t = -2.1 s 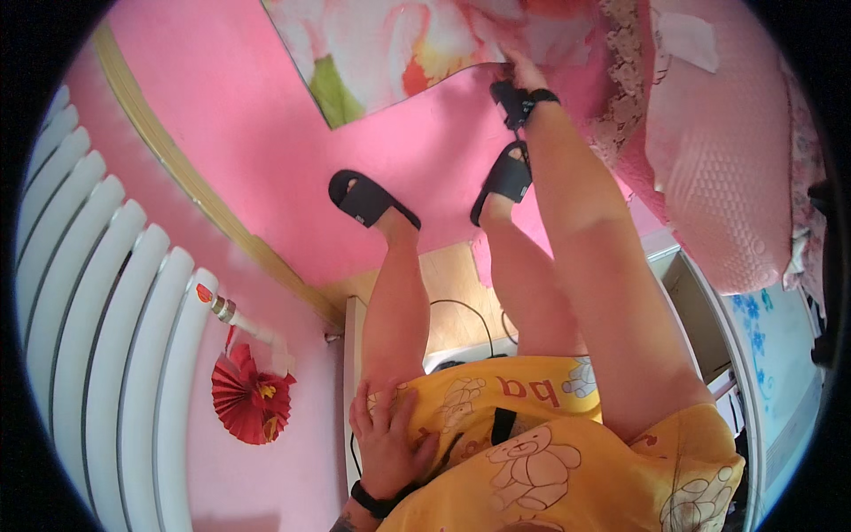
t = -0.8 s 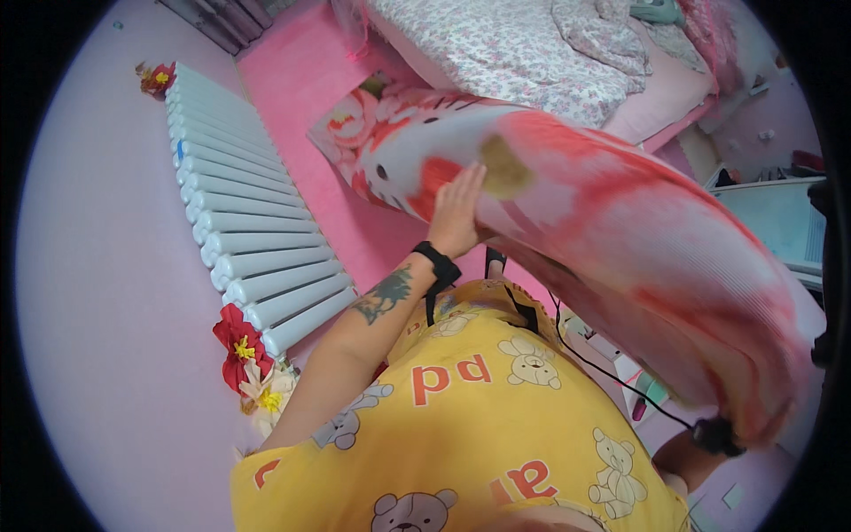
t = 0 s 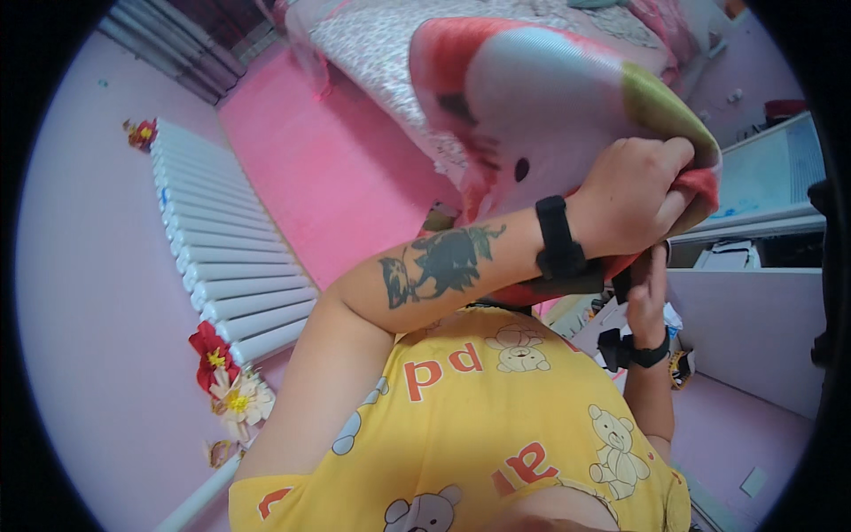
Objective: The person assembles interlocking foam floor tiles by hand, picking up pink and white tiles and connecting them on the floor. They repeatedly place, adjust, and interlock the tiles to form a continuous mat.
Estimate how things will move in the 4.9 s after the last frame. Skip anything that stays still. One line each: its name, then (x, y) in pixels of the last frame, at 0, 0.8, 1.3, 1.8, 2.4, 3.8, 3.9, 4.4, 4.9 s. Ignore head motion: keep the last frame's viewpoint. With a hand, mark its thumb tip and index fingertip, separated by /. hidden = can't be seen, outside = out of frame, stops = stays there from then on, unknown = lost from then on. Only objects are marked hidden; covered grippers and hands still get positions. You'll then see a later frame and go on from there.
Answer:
Hello Kitty floral rug: (545, 133) (679, 199) (702, 153) (625, 184) stops
pair of pink foam tiles: hidden hidden hidden hidden (531, 305) (531, 305) (531, 305) (515, 320) (520, 292)
left hand: (685, 188)/(680, 171) (598, 119)/(599, 111) (445, 203)/(441, 202) (536, 282)/(530, 282) (475, 340)/(472, 337) (482, 318)/(480, 320) (481, 321)/(479, 324) (496, 313)/(494, 318) (492, 305)/(487, 304)
right hand: (625, 283)/(638, 223) (807, 196)/(809, 196) (794, 127)/(799, 131) (663, 75)/(657, 67) (581, 162)/(575, 159) (540, 326)/(535, 328) (534, 332)/(531, 333) (528, 321)/(527, 324) (538, 309)/(536, 307)

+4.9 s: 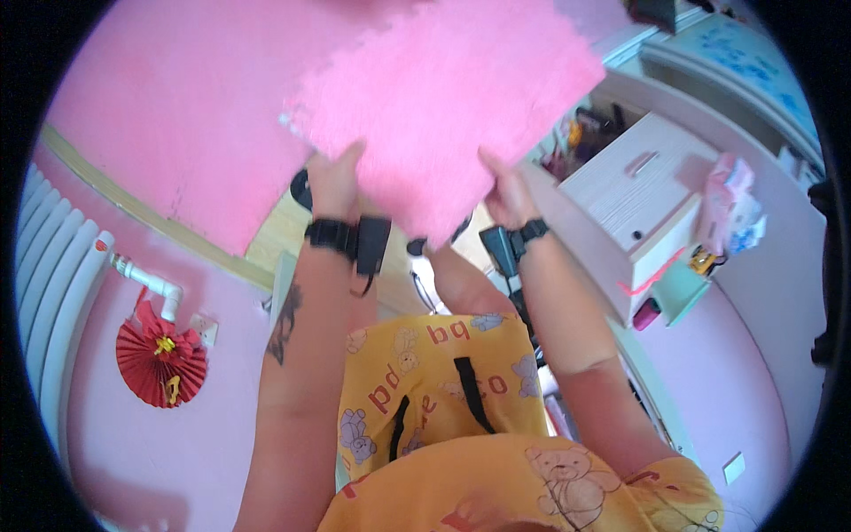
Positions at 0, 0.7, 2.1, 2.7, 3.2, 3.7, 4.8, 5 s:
pair of pink foam tiles: (439, 113) (308, 133) (311, 32) (306, 27) (307, 29) (275, 37) (279, 45) (279, 45)
left hand: (361, 143)/(353, 136) (249, 274)/(243, 260) (318, 83)/(319, 45) (335, 58)/(329, 31) (348, 69)/(339, 36) (362, 49)/(368, 40) outside outside
right hand: (485, 149)/(478, 137) (452, 49)/(450, 62) outside outside/(454, 4) outside outside/(455, 0) outside outside

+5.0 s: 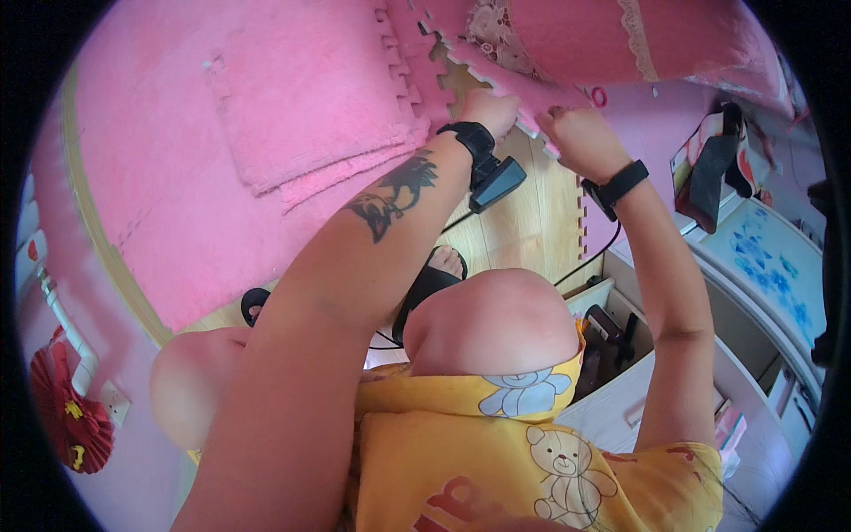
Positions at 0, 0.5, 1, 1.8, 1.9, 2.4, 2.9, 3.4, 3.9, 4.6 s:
pink foam tile: (539, 93) (526, 95) (504, 115) (506, 120) (506, 120) (506, 120) (506, 120) (515, 129) (520, 115) (518, 109)
left hand: (518, 100)/(508, 112) (526, 116)/(514, 143) (501, 162)/(503, 171) (262, 357)/(298, 327) (273, 376)/(309, 344) (235, 509)/(245, 472) (449, 224)/(456, 221) (494, 168)/(470, 192) (503, 143)/(498, 161) (509, 146)/(495, 156)
right hand: (556, 140)/(548, 131) (558, 149)/(550, 137) (549, 188)/(547, 170) unknown

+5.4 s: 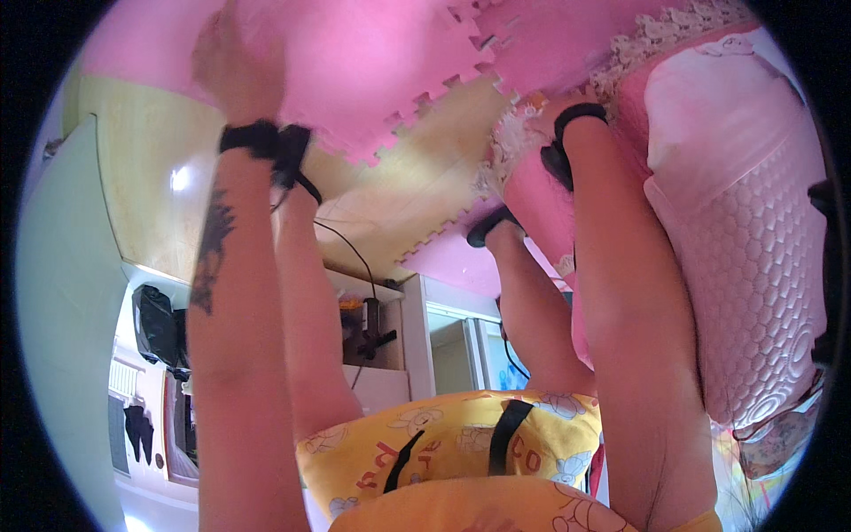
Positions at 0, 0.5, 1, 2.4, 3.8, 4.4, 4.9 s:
pair of pink foam tiles: hidden hidden hidden hidden (474, 402) outside hidden
pink foam tile: (372, 66) (359, 65) (359, 65) (338, 124) (587, 323) outside hidden
pink foam tile: (552, 40) (559, 41) (571, 51) (354, 57) hidden hidden hidden
pink foam edge tile: (148, 40) (148, 40) (148, 40) (148, 40) (138, 26) hidden hidden
left hand: (300, 22)/(268, 16) (516, 70)/(495, 66) (520, 55)/(513, 50) (215, 77)/(216, 89) (85, 103)/(93, 109) unknown
right hand: (529, 123)/(541, 99) (527, 122)/(550, 100) (532, 129)/(556, 101) (413, 107)/(417, 107) (811, 330)/(774, 263) unknown

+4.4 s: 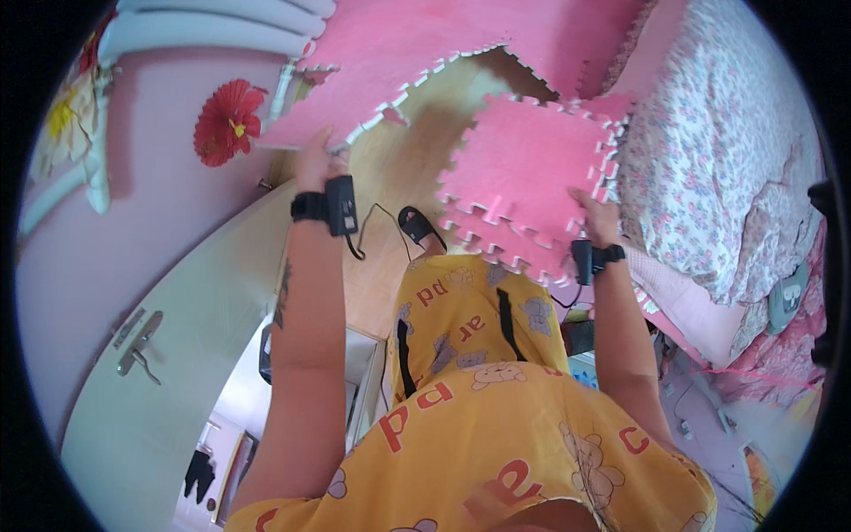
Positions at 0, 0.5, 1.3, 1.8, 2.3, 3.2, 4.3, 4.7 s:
pair of pink foam tiles: (505, 242) (462, 229) (462, 265) (439, 303) (518, 318) (731, 158) (717, 130) (717, 130)
pink foam tile: (532, 162) (533, 114) hidden hidden hidden hidden hidden hidden
pink foam edge tile: (332, 106) (414, 122) (482, 142) (489, 170) (593, 201) (752, 152) (715, 68) hidden
pink foam tile: (419, 40) (473, 23) (509, 19) (513, 57) (536, 24) (504, 17) (570, 52) (477, 111)
pink foam tile with white underside: hidden hidden hidden hidden (444, 110) (444, 110) (405, 78) (382, 96)
left hand: (330, 128)/(339, 137) (427, 172)/(413, 162) (300, 79)/(308, 96) (458, 31)/(441, 39) outside outside (413, 96)/(410, 118) (383, 100)/(380, 114)
right hand: (573, 192)/(577, 197) (521, 136)/(512, 135) (570, 173)/(576, 156) (577, 221)/(589, 187) (640, 301)/(651, 271) (756, 204)/(746, 198) (596, 50)/(589, 52) (486, 102)/(491, 112)

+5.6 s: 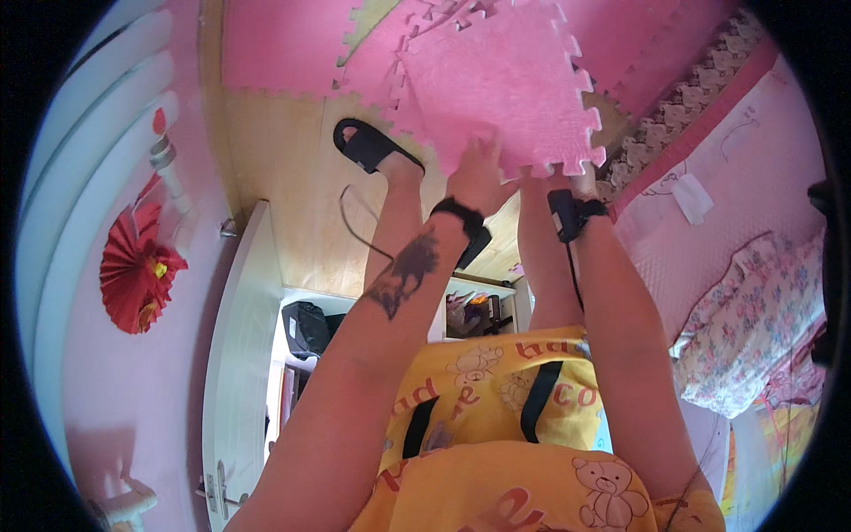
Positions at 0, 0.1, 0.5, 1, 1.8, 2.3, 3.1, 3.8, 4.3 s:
pink foam tile: (503, 86) (511, 87) (506, 76) (500, 86) (391, 110) (404, 81) (537, 46) hidden hidden
pink foam tile with white underside: (386, 73) (386, 73) (429, 97) (418, 54) (315, 38) (393, 62) (523, 131) hidden hidden
pink foam edge tile: (282, 47) (282, 47) (282, 47) (282, 47) (282, 47) (263, 53) (277, 74) (629, 225) (826, 324)
left hand: (502, 165)/(491, 127) (503, 131)/(485, 96) (438, 56)/(412, 28) (395, 13)/(378, 7) (320, 103)/(312, 86) (267, 61)/(268, 68) (240, 120)/(236, 126) (515, 412)/(501, 359) unknown
right hand: (584, 136)/(565, 133) (601, 122)/(586, 115) (582, 119)/(580, 124) (553, 105)/(557, 101) (477, 112)/(479, 102) (467, 90)/(473, 91) (575, 85)/(588, 95) (729, 346)/(746, 314) (776, 362)/(779, 353)

